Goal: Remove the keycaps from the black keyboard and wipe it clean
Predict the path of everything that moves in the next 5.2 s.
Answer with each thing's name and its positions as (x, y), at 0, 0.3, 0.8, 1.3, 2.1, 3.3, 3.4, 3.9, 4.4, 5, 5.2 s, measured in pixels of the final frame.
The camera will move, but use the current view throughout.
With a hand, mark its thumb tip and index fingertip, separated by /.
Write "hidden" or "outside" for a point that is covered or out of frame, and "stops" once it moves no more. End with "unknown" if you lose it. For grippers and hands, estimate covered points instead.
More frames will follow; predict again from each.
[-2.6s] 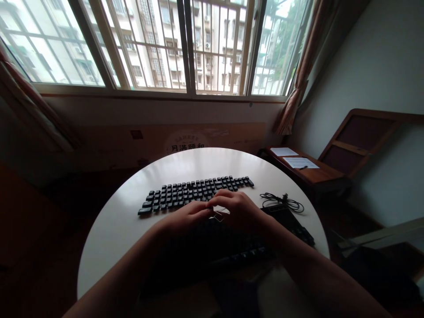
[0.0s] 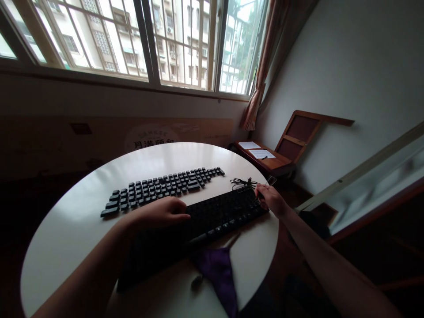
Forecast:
wire keycap puller: (264, 189) (262, 190) (262, 195) (267, 196) (209, 178) (194, 203) (194, 204) (199, 193) hidden hidden hidden
small black keycap: hidden hidden (255, 202) (259, 204) (196, 182) (186, 197) (186, 198) (192, 192) (209, 187) stops
left hand: (192, 219)/(175, 221) (190, 224)/(175, 225) (190, 223)/(175, 226) (190, 224)/(175, 225) (191, 198)/(184, 205) (192, 197)/(190, 203) (191, 197)/(189, 204) (190, 196)/(191, 201) (191, 214)/(187, 219) stops
right hand: (256, 184)/(257, 195) (253, 185)/(255, 195) (252, 192)/(255, 203) (259, 191)/(259, 203) (208, 173)/(205, 185) (193, 195)/(185, 195) (190, 198)/(186, 198) (195, 192)/(190, 189) (211, 188)/(207, 186) stops

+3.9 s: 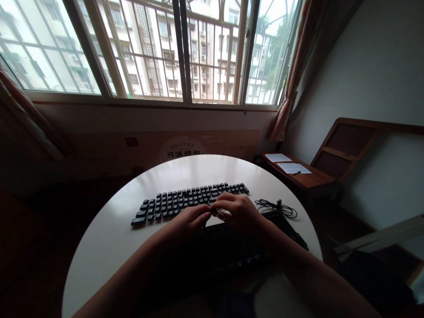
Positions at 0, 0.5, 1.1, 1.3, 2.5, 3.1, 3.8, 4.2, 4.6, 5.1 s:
wire keycap puller: (221, 214) hidden hidden hidden (310, 215) (304, 219) (304, 229) (311, 227) (315, 223) (305, 209)
small black keycap: (213, 211) (232, 204) stops
small black keycap: hidden hidden hidden hidden hidden hidden (293, 234) (300, 237) (302, 236) (290, 219)
left hand: (212, 215)/(212, 220) (212, 236)/(207, 240) (212, 239)/(205, 242) (211, 240)/(205, 242) (216, 238)/(203, 239) stops
right hand: (217, 211)/(212, 208) (234, 206)/(230, 203) (232, 204)/(229, 201) (231, 204)/(228, 201) (296, 213)/(296, 222) (292, 214)/(293, 223) (293, 222)/(293, 234) (300, 221)/(298, 231) (305, 216)/(303, 225) (293, 203)/(291, 213)

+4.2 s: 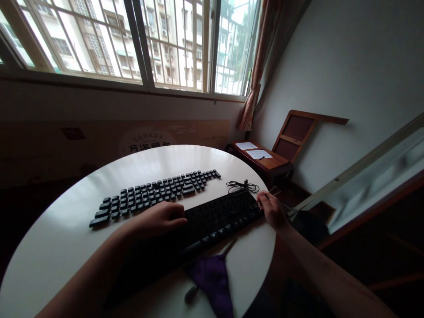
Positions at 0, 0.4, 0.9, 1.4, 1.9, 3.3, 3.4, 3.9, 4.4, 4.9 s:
wire keycap puller: (267, 198) (270, 194) (262, 183) (186, 196) (202, 197) hidden hidden hidden hidden (256, 179)
small black keycap: (260, 207) (261, 206) (251, 193) (172, 196) (181, 193) (208, 186) stops
left hand: (188, 221)/(177, 226) (188, 222)/(177, 226) (188, 222)/(176, 226) (179, 200)/(179, 205) (180, 198)/(179, 206) (185, 226)/(178, 234) (184, 229)/(178, 235) (182, 231)/(176, 236) (182, 232)/(177, 236) (184, 227)/(171, 232)
right hand: (260, 194)/(258, 203) (263, 190)/(262, 198) (254, 180)/(252, 189) (175, 197)/(176, 205) (189, 196)/(188, 201) (210, 187)/(208, 186) (210, 190)/(207, 189) (209, 189)/(206, 187) (207, 180)/(206, 181) (254, 174)/(245, 182)

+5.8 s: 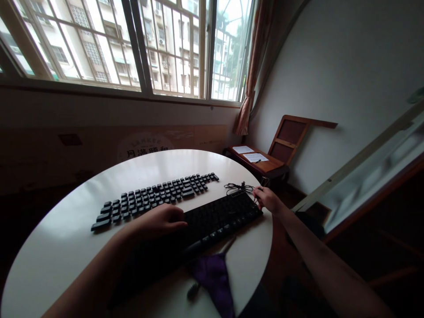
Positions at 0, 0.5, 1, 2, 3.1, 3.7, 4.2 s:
wire keycap puller: (261, 192) (258, 196) (263, 198) (237, 180) (195, 197) (199, 198) hidden
small black keycap: hidden (253, 203) (258, 205) (223, 189) (186, 195) (189, 197) (209, 185)
left hand: (189, 225)/(175, 229) (189, 225)/(175, 228) (189, 225)/(175, 227) (189, 214)/(179, 220) (186, 206)/(184, 211) (186, 205)/(187, 207) (184, 215)/(180, 223)
right hand: (252, 190)/(254, 196) (248, 196)/(252, 202) (255, 193)/(256, 202) (228, 178)/(228, 186) (190, 197)/(183, 199) (193, 199)/(188, 196) (211, 187)/(209, 185)

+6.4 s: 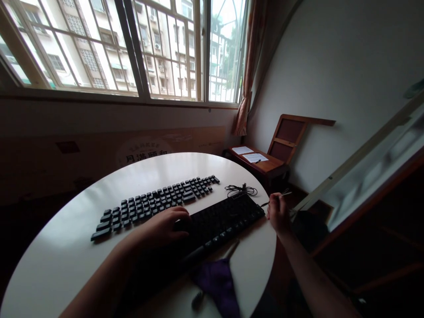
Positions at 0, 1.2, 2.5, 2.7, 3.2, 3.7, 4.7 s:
wire keycap puller: (275, 200) (268, 204) (273, 204) (273, 202) (215, 167) (199, 202) (207, 186)
long black keycap: (260, 213) (260, 213) (260, 208) (260, 204) (201, 179) (185, 203) (183, 203)
left hand: (188, 235)/(191, 226) (186, 237)/(197, 224) (189, 237)/(199, 228) (188, 237)/(199, 228) (186, 230)/(194, 220) (181, 210)/(183, 206) (180, 206)/(180, 203)
right hand: (272, 196)/(269, 200) (259, 200)/(259, 202) (267, 201)/(266, 202) (267, 201)/(266, 202) (208, 167)/(210, 171) (190, 206)/(189, 206) (200, 186)/(196, 190)

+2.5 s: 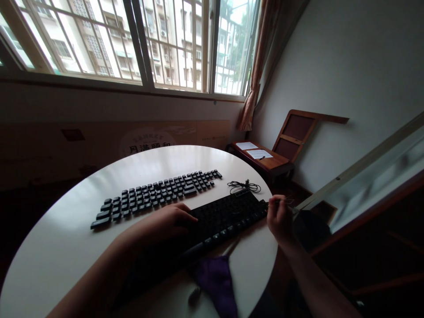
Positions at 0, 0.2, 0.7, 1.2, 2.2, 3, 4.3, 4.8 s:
wire keycap puller: (277, 203) (278, 201) (218, 160) (200, 197) (209, 180) (219, 176) hidden (291, 158)
long black keycap: (263, 206) (264, 203) (202, 173) (184, 196) (183, 196) (213, 172) (217, 184) (218, 186)
left hand: (188, 231)/(198, 223) (187, 231)/(198, 223) (185, 225)/(193, 215) (181, 204)/(183, 199) (180, 200)/(180, 197) (182, 201)/(182, 192) (181, 208)/(182, 205) (175, 198)/(169, 202)
right hand: (271, 199)/(270, 200) (271, 199)/(270, 200) (211, 161)/(213, 165) (190, 201)/(188, 201) (201, 180)/(196, 184) (210, 177)/(207, 173) (216, 186)/(217, 183) (300, 145)/(275, 146)

